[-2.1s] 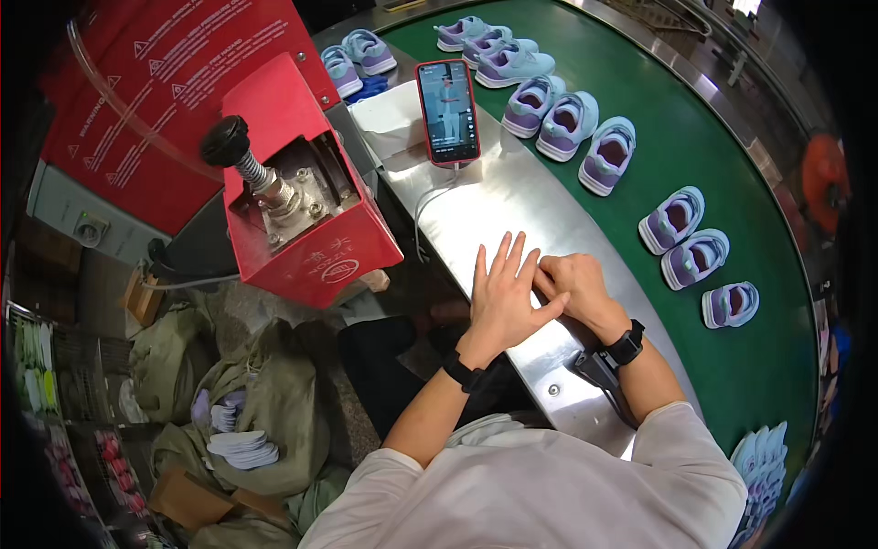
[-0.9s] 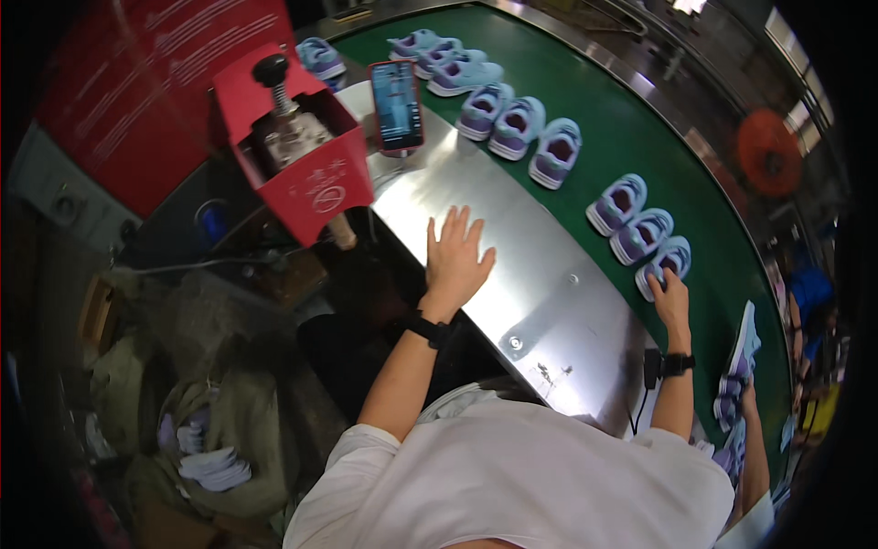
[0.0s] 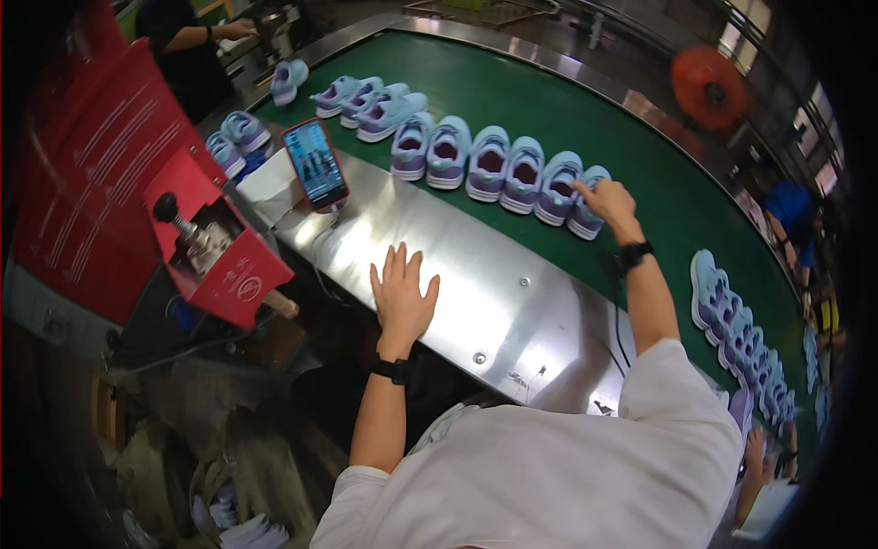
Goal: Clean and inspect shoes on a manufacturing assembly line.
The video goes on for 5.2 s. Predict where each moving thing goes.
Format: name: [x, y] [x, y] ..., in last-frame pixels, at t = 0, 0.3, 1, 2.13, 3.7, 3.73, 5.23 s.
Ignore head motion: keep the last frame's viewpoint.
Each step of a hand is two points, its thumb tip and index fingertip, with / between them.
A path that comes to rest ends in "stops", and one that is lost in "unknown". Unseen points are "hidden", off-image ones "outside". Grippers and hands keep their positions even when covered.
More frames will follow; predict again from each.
pair of blue and purple sneakers: [573, 195] [571, 191] [605, 200] [300, 369] [334, 409] [329, 409] hidden
pair of blue and purple sneakers: [505, 169] [505, 169] [505, 169] [505, 169] [505, 169] [505, 169] [601, 195]
left hand: [434, 280]/[417, 254] [428, 277]/[409, 252] [425, 284]/[406, 262] [294, 362]/[310, 331] [335, 429]/[344, 411] [331, 426]/[340, 408] [382, 338]/[422, 328]
right hand: [573, 185]/[593, 197] [569, 196]/[579, 191] [620, 214]/[628, 216] [359, 329]/[339, 315] [356, 391]/[327, 377] [352, 390]/[324, 375] [599, 202]/[610, 200]

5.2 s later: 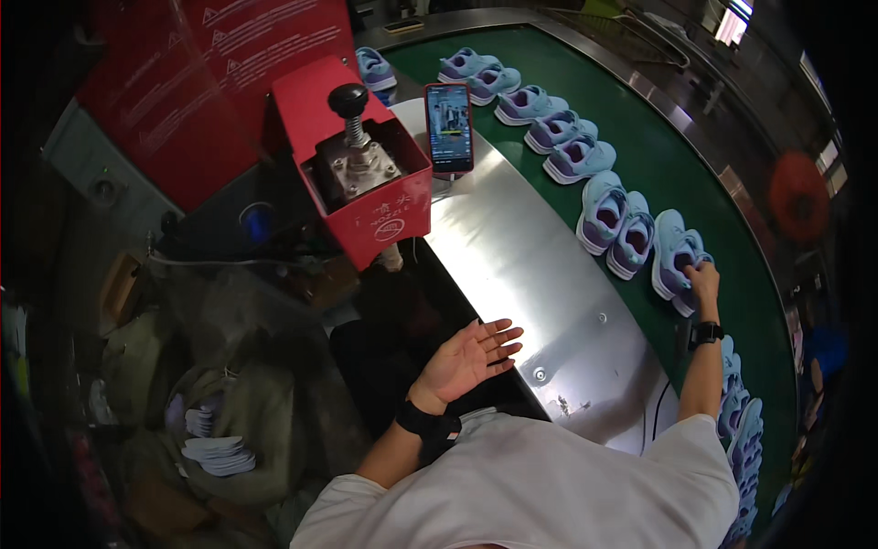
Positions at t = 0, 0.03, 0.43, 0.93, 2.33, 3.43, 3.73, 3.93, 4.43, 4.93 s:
pair of blue and purple sneakers: [680, 261] [685, 257] [511, 342] [419, 330] [396, 358] [700, 335] [713, 331] hidden hidden hidden
pair of blue and purple sneakers: [615, 224] [615, 224] [615, 224] [615, 224] [615, 224] [615, 224] [649, 260] [661, 243] [443, 348] [414, 311]
left hand: [473, 321]/[511, 325] [467, 322]/[506, 326] [450, 306]/[509, 293] [368, 321]/[410, 294] [320, 353]/[354, 318] [472, 300]/[517, 304] [469, 313]/[514, 312] [466, 309]/[514, 317] [387, 330]/[441, 308] [347, 296]/[398, 268]
right hand: [680, 267]/[688, 269] [687, 267]/[694, 268] [555, 312]/[542, 303] [474, 327]/[462, 295] [439, 353]/[424, 327] [691, 289]/[694, 306] [658, 267]/[669, 275] [674, 268]/[676, 266] [498, 338]/[488, 301] [471, 304]/[462, 275]

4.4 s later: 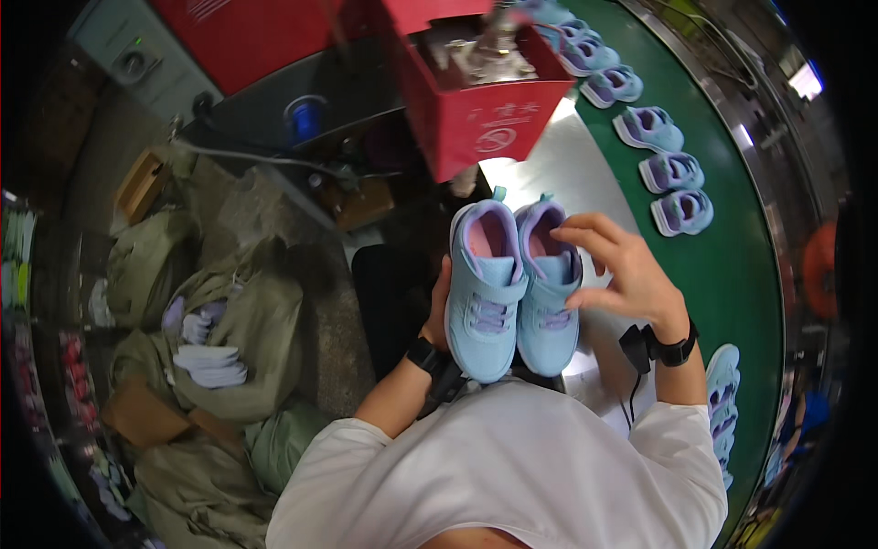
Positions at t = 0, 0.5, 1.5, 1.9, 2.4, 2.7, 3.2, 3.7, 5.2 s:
pair of blue and purple sneakers: [514, 288] [493, 240] [427, 270] [439, 282] [698, 273] [721, 337] [728, 345] stops
pair of blue and purple sneakers: [676, 192] [676, 192] [676, 192] [676, 192] [676, 192] [676, 192] [714, 246] [575, 296] [435, 249]
left hand: [441, 256]/[503, 248] [409, 208]/[474, 191] [345, 246]/[397, 225] [367, 254]/[419, 237] [513, 221]/[579, 260] [523, 241]/[564, 262] [507, 253]/[546, 267] [494, 243]/[552, 245] [354, 219]/[413, 207]
right hand: [565, 295]/[565, 253] [547, 250]/[550, 217] [481, 282]/[469, 243] [502, 266]/[484, 240] [704, 323]/[707, 319] [733, 310]/[731, 321] [710, 250]/[713, 260] [599, 278]/[585, 262] [486, 260]/[481, 221]

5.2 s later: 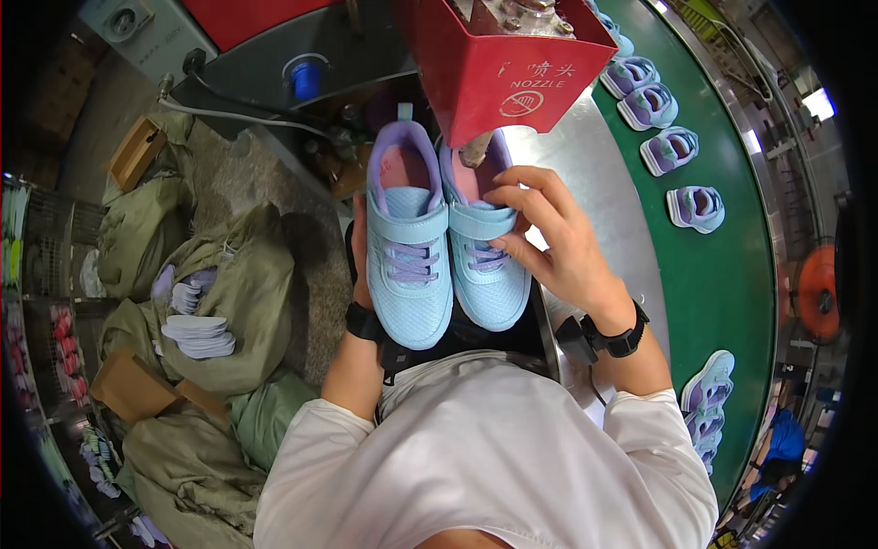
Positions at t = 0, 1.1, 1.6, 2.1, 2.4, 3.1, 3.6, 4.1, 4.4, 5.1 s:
pair of blue and purple sneakers: [447, 231] [640, 277] [740, 336] stops
pair of blue and purple sneakers: [683, 178] [683, 178] [683, 178] [690, 216] [689, 239] [583, 294] [503, 237] [506, 231] [503, 248] [459, 284]
left hand: [356, 197]/[419, 186] [525, 206]/[587, 250] [525, 223]/[565, 244] [520, 234]/[558, 247] [521, 231]/[558, 245] [500, 219]/[566, 226] [436, 218]/[489, 203] [424, 210]/[485, 188] [422, 223]/[479, 208] [363, 255]/[414, 224]
right hand: [498, 244]/[495, 202] [664, 286]/[662, 273] [722, 225]/[724, 250] [690, 224]/[695, 235] [690, 254]/[697, 273] [618, 271]/[606, 250] [563, 251]/[558, 219] [574, 235]/[575, 207] [559, 252]/[559, 221] [513, 285]/[513, 251]

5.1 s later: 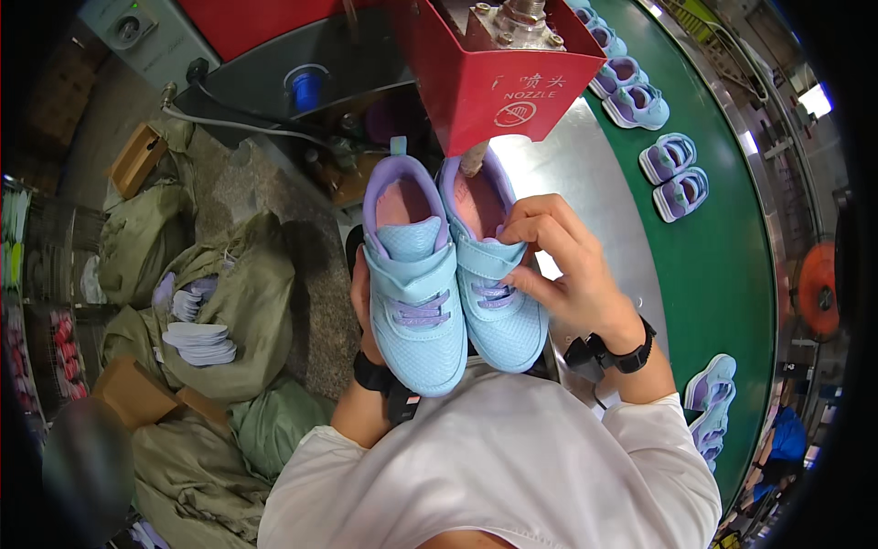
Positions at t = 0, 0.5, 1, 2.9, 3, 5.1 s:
pair of blue and purple sneakers: [453, 269] [560, 272] [715, 282] [718, 332] [718, 332] hidden
pair of blue and purple sneakers: [674, 176] [674, 176] [674, 176] [514, 251] [510, 252] [728, 271]
pair of blue and purple sneakers: [628, 95] [628, 95] [628, 95] [628, 95] [628, 95] [672, 162]
left hand: [359, 249]/[409, 219] [467, 223]/[530, 240] [515, 220]/[561, 238] [425, 207]/[501, 204] [422, 206]/[497, 203] [463, 226]/[509, 237]
right hand: [507, 275]/[505, 241] [591, 257]/[579, 245] [718, 243]/[721, 255] [572, 272]/[577, 236] [566, 271]/[571, 235] [644, 162]/[661, 154]

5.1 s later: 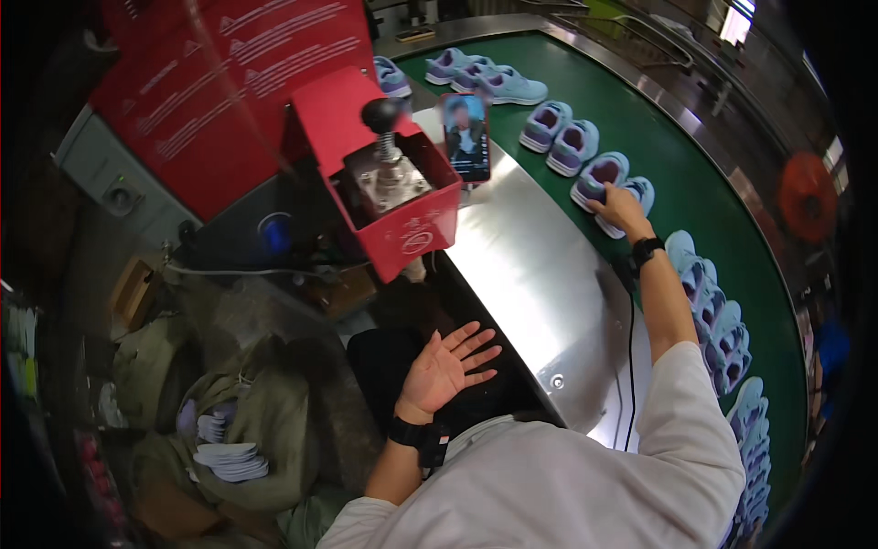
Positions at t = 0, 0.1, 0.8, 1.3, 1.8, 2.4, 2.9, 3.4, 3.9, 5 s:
pair of blue and purple sneakers: [612, 192] [610, 203] [598, 207] [479, 350] [443, 308] [436, 315] [401, 324] [427, 375] [655, 252] [693, 274]
pair of blue and purple sneakers: [560, 137] [560, 137] [560, 137] [560, 137] [560, 137] [560, 137] [560, 137] [560, 137] [560, 137] [593, 197]
left hand: [433, 330]/[478, 325] [423, 345]/[466, 338] [450, 329]/[493, 330] [412, 344]/[460, 317] [377, 313]/[419, 282] [377, 314]/[419, 286] [329, 323]/[365, 287] [363, 369]/[400, 342] [431, 311]/[503, 308] [468, 329]/[513, 331]
right hand: [589, 201]/[604, 184] [593, 223]/[608, 205] [628, 224]/[633, 221] [511, 316]/[496, 295] [491, 300]/[484, 262] [478, 309]/[468, 269] [445, 318]/[435, 281] [465, 334]/[448, 325] [668, 277]/[673, 274] [624, 216]/[626, 212]

